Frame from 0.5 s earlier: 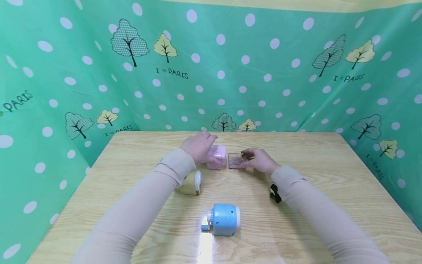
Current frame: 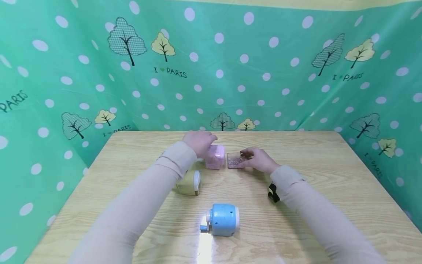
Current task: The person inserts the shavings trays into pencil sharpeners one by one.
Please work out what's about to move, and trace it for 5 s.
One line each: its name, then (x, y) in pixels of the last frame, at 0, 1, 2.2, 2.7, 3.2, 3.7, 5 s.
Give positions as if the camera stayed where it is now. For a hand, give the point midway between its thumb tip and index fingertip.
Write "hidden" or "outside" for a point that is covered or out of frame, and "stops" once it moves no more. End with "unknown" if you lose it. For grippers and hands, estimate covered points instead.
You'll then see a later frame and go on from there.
transparent pink shavings tray: (235, 161) (236, 161) (230, 161) (229, 161) stops
right hand: (237, 159) (238, 159) (231, 159) (229, 159) stops

